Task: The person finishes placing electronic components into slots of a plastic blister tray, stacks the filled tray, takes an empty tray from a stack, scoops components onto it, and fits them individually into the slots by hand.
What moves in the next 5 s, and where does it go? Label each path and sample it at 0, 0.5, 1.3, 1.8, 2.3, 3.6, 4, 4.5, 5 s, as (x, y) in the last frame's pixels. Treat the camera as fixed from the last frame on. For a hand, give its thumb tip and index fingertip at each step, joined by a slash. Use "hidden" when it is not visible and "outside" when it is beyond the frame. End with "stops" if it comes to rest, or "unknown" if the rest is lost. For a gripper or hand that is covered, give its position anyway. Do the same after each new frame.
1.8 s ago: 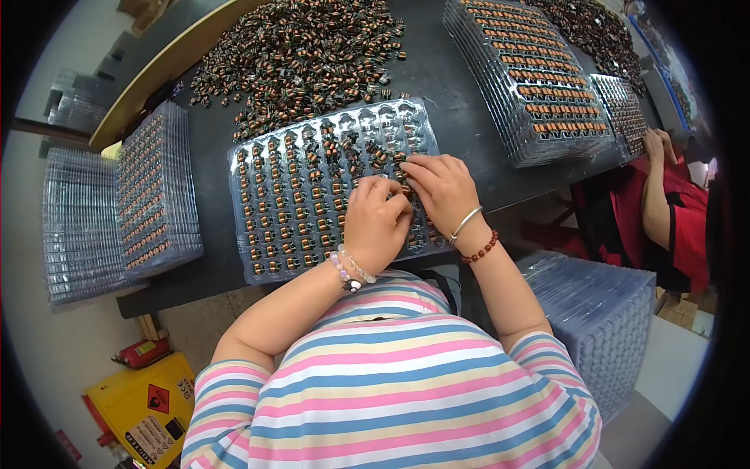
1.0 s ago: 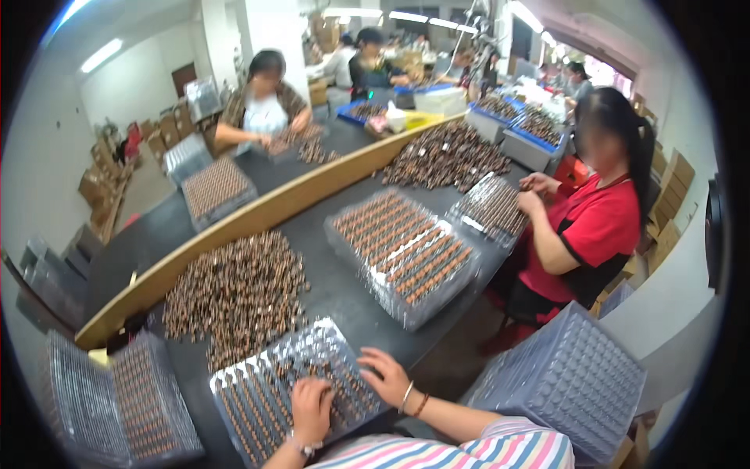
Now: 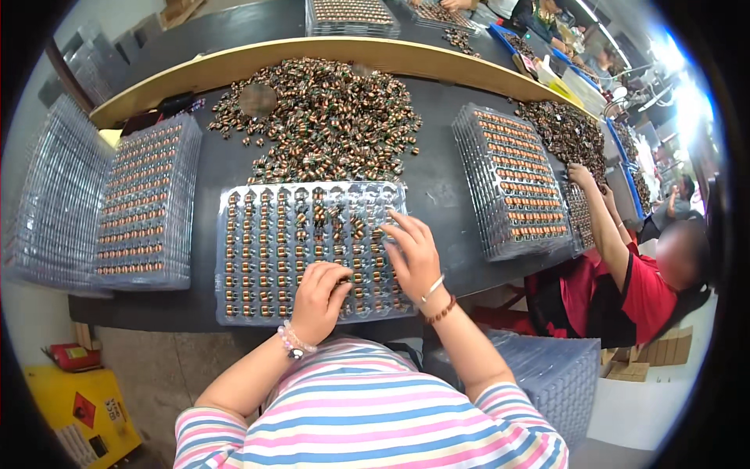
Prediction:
small copper coil component: hidden hidden hidden hidden hidden hidden (392, 194) (425, 203) (407, 191)
left hand: (349, 286)/(349, 273) (334, 215)/(327, 207) (335, 216)/(333, 205) (368, 197)/(369, 189) (372, 201)/(375, 198) (319, 207)/(322, 198) (336, 200)/(337, 194) (353, 192)/(351, 189) (331, 210)/(335, 204)
right hand: (390, 244)/(388, 226) (379, 226)/(380, 220) (396, 181)/(386, 170) (592, 397)/(615, 334) (535, 302)/(536, 286) (398, 202)/(399, 189) (399, 200)/(394, 191) (422, 206)/(427, 202) (406, 197)/(409, 194)

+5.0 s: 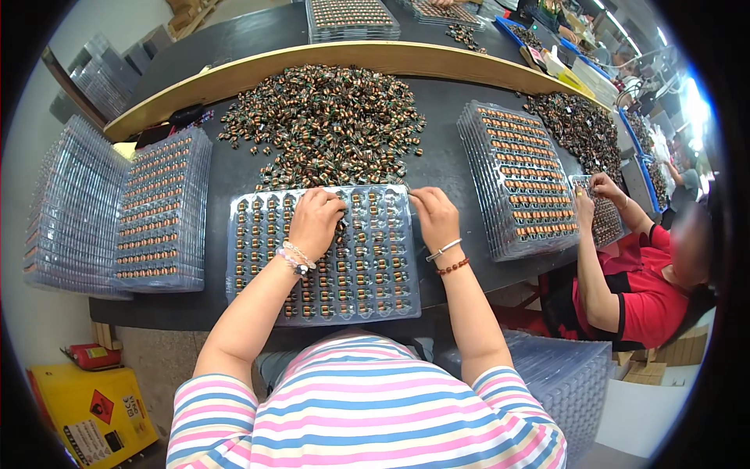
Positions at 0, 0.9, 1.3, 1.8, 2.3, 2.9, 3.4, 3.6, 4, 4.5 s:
left hand: (337, 213)/(341, 207) (396, 215)/(397, 213) (347, 216)/(344, 209) (340, 223)/(341, 219) (381, 221)/(381, 212) (343, 229)/(344, 220) (347, 228)/(347, 222) (345, 227)/(345, 222) (352, 215)/(355, 208) (354, 211)/(361, 212)
right hand: (410, 199)/(413, 195) (418, 193)/(415, 178) (422, 201)/(427, 195) (399, 215)/(405, 211) (410, 238)/(405, 224) (399, 227)/(398, 220) (403, 218)/(401, 213) (401, 218)/(398, 211) (401, 233)/(400, 225) (400, 283)/(397, 272)

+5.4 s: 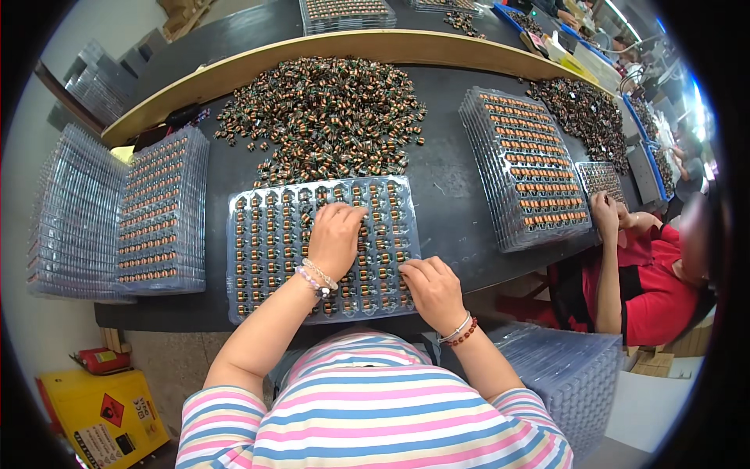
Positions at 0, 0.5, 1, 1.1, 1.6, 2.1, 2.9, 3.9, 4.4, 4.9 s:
small copper coil component: hidden hidden hidden hidden hidden (402, 158) (400, 223) hidden hidden hidden
small copper coil component: hidden hidden hidden hidden hidden hidden hidden (337, 225) (380, 223) (425, 221)
left hand: (357, 223)/(364, 216) (358, 223)/(357, 212) (359, 219)/(361, 217) (358, 218)/(361, 215) (357, 238)/(364, 230) (356, 233)/(365, 226) (321, 204)/(319, 198) (322, 195)/(322, 186) (321, 196)/(327, 191) (324, 216)/(325, 208)
right hand: (409, 280)/(405, 269) (407, 274)/(407, 266) (406, 279)/(402, 269) (408, 280)/(404, 270) (426, 197)/(420, 176) (409, 168)/(401, 159) (407, 225)/(407, 219) (352, 238)/(340, 228) (386, 220)/(379, 212) (425, 223)/(425, 206)

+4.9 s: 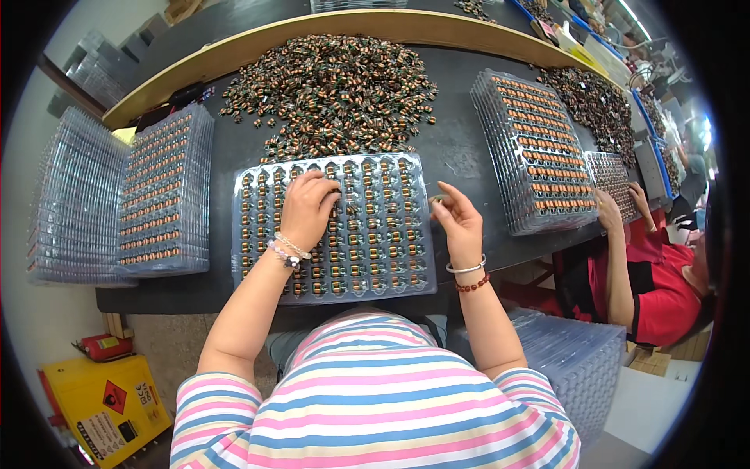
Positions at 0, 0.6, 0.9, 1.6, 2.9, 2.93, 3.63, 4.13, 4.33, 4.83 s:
small copper coil component: (437, 202) (411, 217) hidden hidden hidden hidden hidden hidden hidden hidden
left hand: (334, 194)/(335, 186) (352, 199)/(355, 197) (350, 209)/(349, 203) (350, 204)/(350, 196) (354, 228)/(360, 217) (354, 227)/(361, 215) (354, 228)/(360, 220) (354, 228)/(361, 224) (365, 228)/(369, 223) (373, 233)/(380, 222)
right hand: (437, 204)/(437, 187) (413, 225)/(412, 218) (398, 243)/(395, 233) (401, 215)/(398, 202) (394, 208)/(394, 201) (392, 207)/(394, 200) (393, 208)/(395, 196) (400, 214)/(394, 209) (402, 219)/(395, 213) (399, 229)/(397, 218)

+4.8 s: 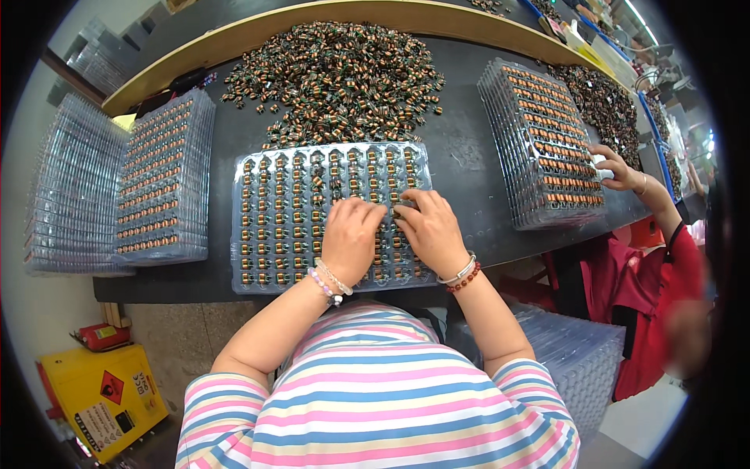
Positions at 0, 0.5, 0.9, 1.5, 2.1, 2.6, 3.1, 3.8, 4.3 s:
left hand: (375, 223)/(382, 211) (375, 215)/(377, 212) (395, 234)/(399, 224) (393, 234)/(399, 225) (398, 229)/(398, 222) (342, 185)/(334, 181) (310, 198)/(310, 185) (368, 240)/(373, 225) (397, 261)/(394, 256)
right hand: (401, 219)/(399, 208) (399, 210)/(401, 203) (421, 205)/(419, 198) (421, 243)/(418, 233) unknown

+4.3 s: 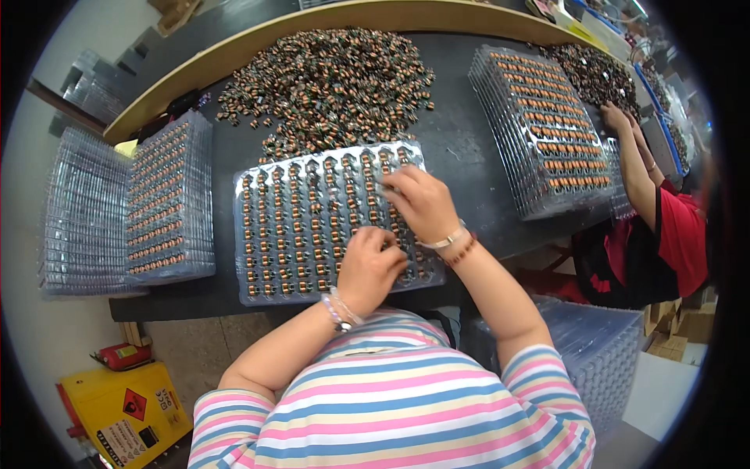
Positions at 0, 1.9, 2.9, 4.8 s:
left hand: (402, 262)/(398, 258) (319, 215)/(314, 210) (320, 181)/(318, 170) (314, 185)/(318, 184)
right hand: (388, 191)/(385, 181) (370, 209)/(358, 200) (358, 179)/(357, 172) (357, 175)/(355, 168)

